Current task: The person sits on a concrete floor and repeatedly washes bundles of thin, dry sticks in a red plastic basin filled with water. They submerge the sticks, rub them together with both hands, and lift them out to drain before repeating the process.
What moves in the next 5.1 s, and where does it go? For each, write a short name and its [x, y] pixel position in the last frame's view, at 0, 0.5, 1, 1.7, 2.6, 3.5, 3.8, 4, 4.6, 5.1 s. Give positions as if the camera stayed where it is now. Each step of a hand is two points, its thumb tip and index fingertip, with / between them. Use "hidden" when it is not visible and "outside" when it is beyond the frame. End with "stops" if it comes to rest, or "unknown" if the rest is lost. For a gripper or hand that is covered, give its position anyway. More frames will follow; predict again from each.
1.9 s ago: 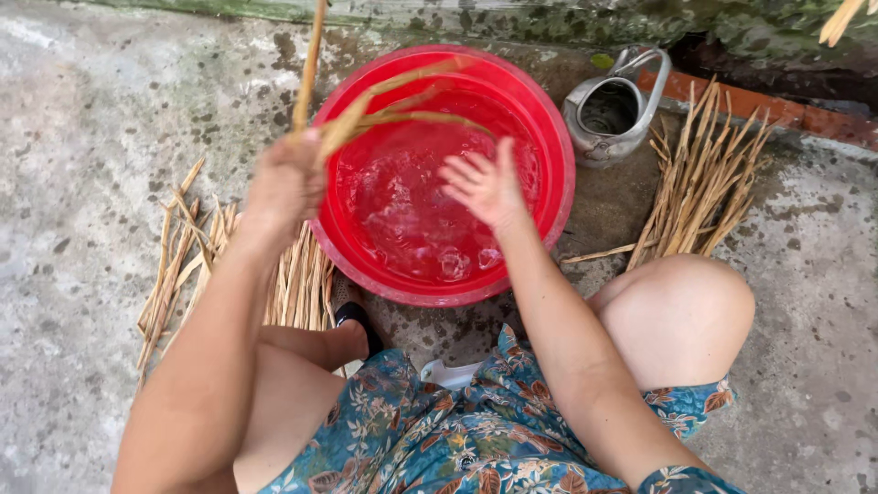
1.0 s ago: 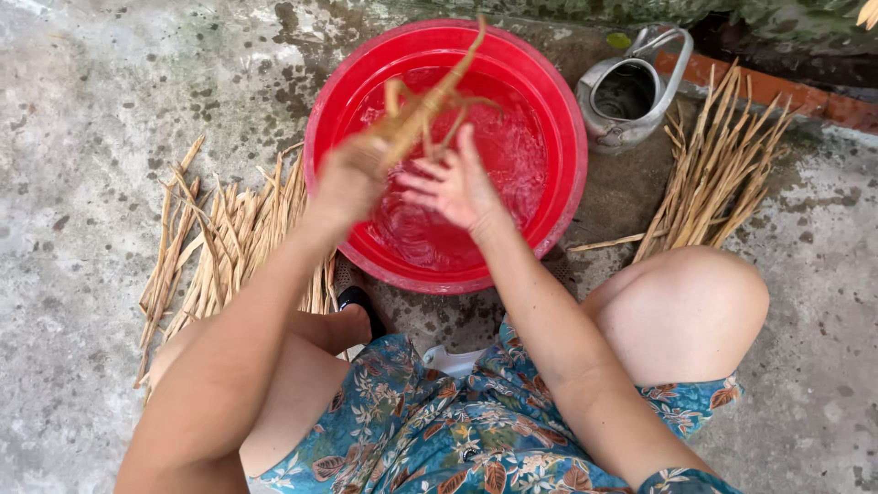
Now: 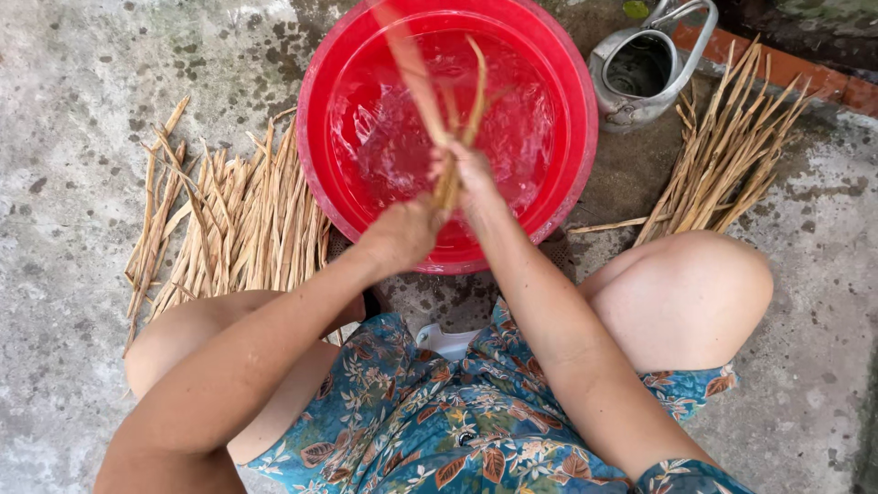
bundle of thin dry sticks: [450, 158] [382, 125] [496, 131] [482, 44] [430, 73] [405, 83] [470, 100] [455, 103] [470, 117] [480, 121]
left hand: [434, 204]/[423, 206] [379, 138]/[391, 139] [453, 201]/[435, 158] [496, 30]/outside [452, 87]/[459, 83] [421, 72]/[438, 84] [476, 86]/[488, 118] [467, 95]/[468, 120] [471, 106]/[475, 130] [489, 128]/[482, 129]
right hand: [439, 131]/[428, 135] [519, 115]/[472, 130] [498, 100]/[481, 107] [500, 84]/[493, 90] outside outside [508, 74]/[496, 73] [615, 2]/[592, 12] [575, 20]/[556, 20] [593, 12]/[585, 18]

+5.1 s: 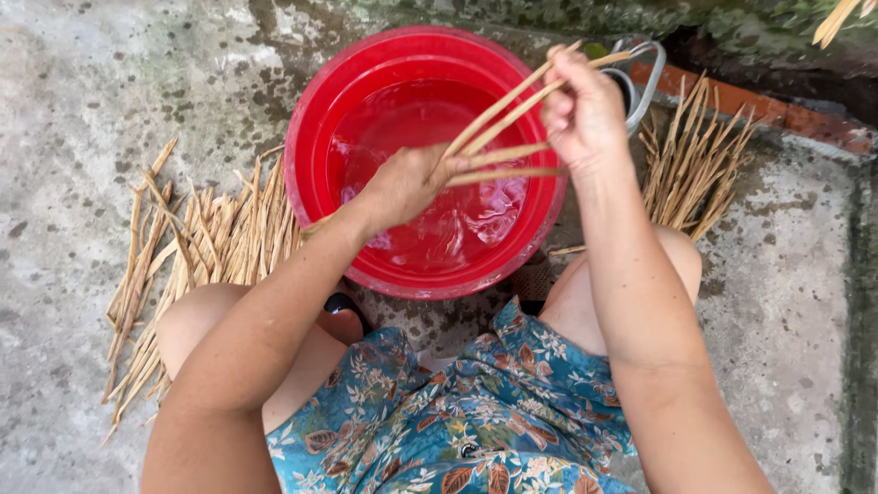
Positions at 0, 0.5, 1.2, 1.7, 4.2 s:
bundle of thin dry sticks: [460, 155] [413, 107] [403, 98] [355, 97] [422, 106]
left hand: [468, 161]/[462, 163] [400, 57]/[413, 52] [411, 56]/[412, 63] [327, 25]/[345, 44] [382, 57]/[385, 65]
right hand: [555, 59]/[548, 63] [429, 153]/[424, 135] [439, 142]/[432, 133] [437, 151]/[443, 181] [430, 152]/[447, 97]

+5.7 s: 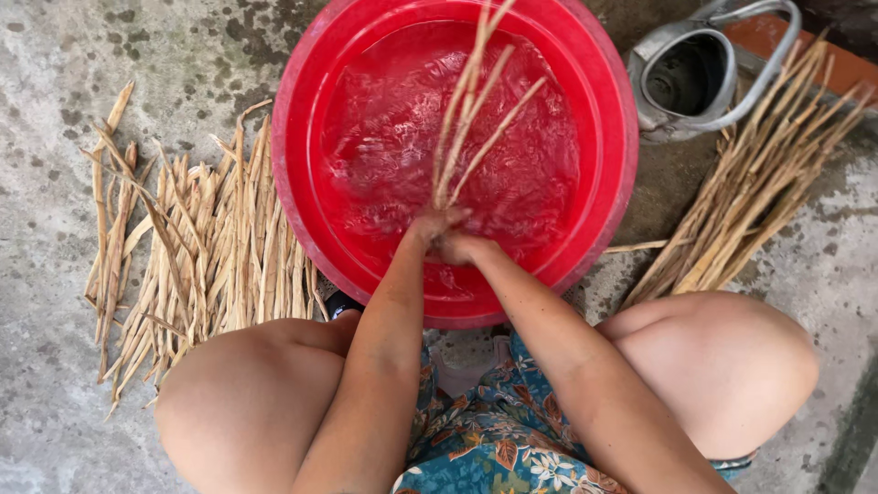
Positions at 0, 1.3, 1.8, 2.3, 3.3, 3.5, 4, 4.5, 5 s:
bundle of thin dry sticks: [456, 154] [682, 253] hidden hidden hidden hidden hidden hidden hidden
bundle of thin dry sticks: hidden hidden hidden hidden [180, 244] [134, 210] [359, 127] [389, 130] [398, 150]
left hand: [472, 208]/[454, 211] [326, 9]/[332, 8] [124, 157]/[102, 142] [266, 271]/[251, 275] [205, 256]/[189, 268] [163, 239]/[130, 241] [346, 148]/[397, 67] [372, 147]/[344, 158] [444, 193]/[442, 214]
right hand: [420, 248]/[423, 246] [642, 295]/[663, 293] [675, 304]/[686, 307] [781, 149]/[772, 113] [539, 184]/[539, 149] [532, 180]/[531, 146] [564, 167]/[566, 130] [524, 142]/[538, 123] [444, 211]/[438, 212]

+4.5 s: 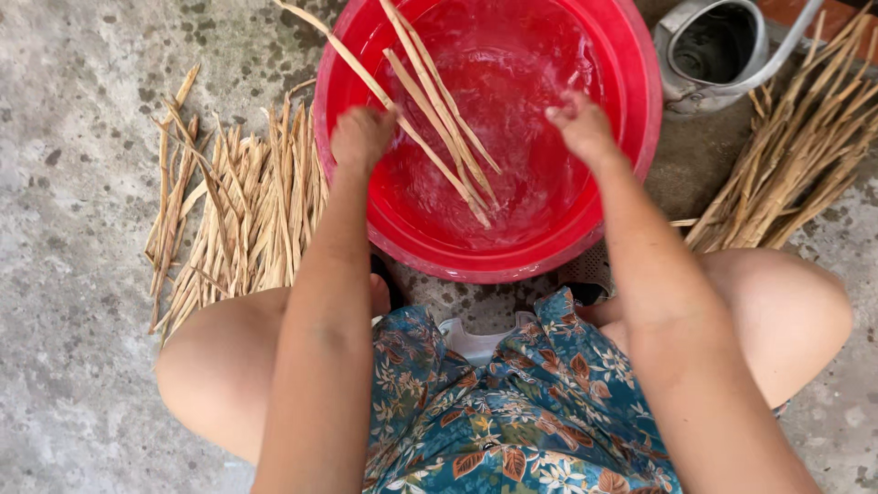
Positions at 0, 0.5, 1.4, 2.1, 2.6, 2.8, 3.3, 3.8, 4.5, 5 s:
bundle of thin dry sticks: [418, 103] [426, 128] [479, 131] [484, 86] [527, 85] [577, 88] [554, 90] [530, 142] [527, 143] [388, 42]
left hand: [402, 117]/[377, 129] [468, 168]/[467, 192] [506, 192]/[500, 191] [467, 104]/[450, 91] [522, 126]/[505, 123] [527, 146]/[520, 125] [533, 143]/[522, 74] [521, 151]/[507, 156] [509, 158]/[493, 184] [404, 67]/[414, 71]
right hand: [545, 112]/[559, 96] [468, 185]/[462, 188] [479, 147]/[477, 151] [642, 41]/[622, 50] [528, 50]/[521, 43] [604, 29]/[584, 32] [596, 35]/[570, 45] [657, 37]/[636, 37] [578, 60]/[558, 60] [623, 66]/[561, 71]

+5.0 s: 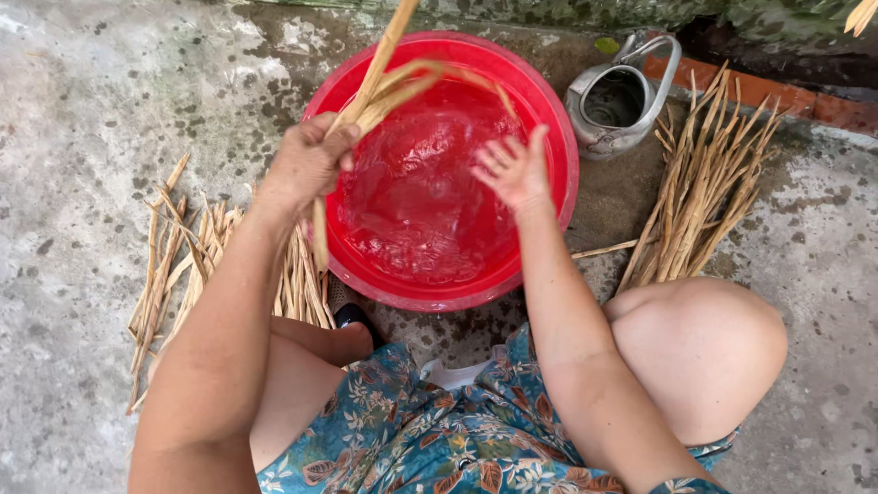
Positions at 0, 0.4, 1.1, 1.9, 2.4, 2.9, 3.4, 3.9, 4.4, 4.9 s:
bundle of thin dry sticks: [350, 121] [452, 200] [370, 147] [399, 127] [404, 169] [436, 182] [435, 175] [430, 184] [454, 211] [416, 186]
left hand: [363, 137]/[372, 140] [445, 206]/[441, 235] [360, 166]/[368, 171] [405, 164]/[414, 152] [419, 239]/[407, 226] [437, 210]/[438, 222] [433, 190]/[457, 197] [451, 204]/[454, 199] [489, 272]/[492, 272] [411, 183]/[440, 185]
right hand: [545, 125]/[501, 135] [482, 123]/[466, 129] [511, 126]/[459, 134] [501, 157]/[481, 163] [491, 195]/[498, 200] [459, 203]/[462, 208] [442, 191]/[459, 182] [495, 188]/[504, 192] [452, 216]/[464, 205] [432, 186]/[434, 175]

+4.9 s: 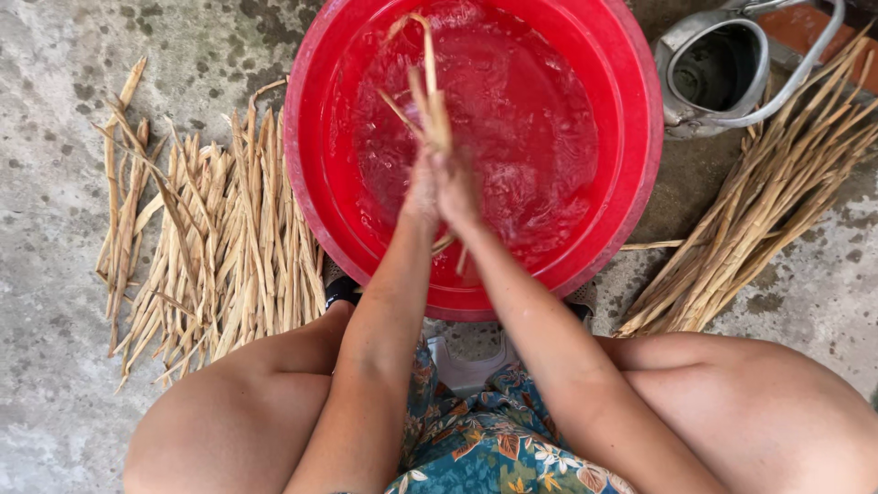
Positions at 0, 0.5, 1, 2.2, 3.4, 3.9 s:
bundle of thin dry sticks: [436, 137] [474, 148] [498, 196] [462, 125] [473, 147] [470, 144]
left hand: [431, 134]/[465, 137] [476, 153]/[490, 148] [500, 207]/[493, 211] [441, 68]/[437, 61] [448, 173]/[406, 166] [447, 195]/[445, 187]
right hand: [458, 143]/[460, 124] [488, 150]/[489, 135] [493, 160]/[493, 159] [566, 100]/[549, 91] [485, 187]/[482, 185] [485, 191]/[486, 189]

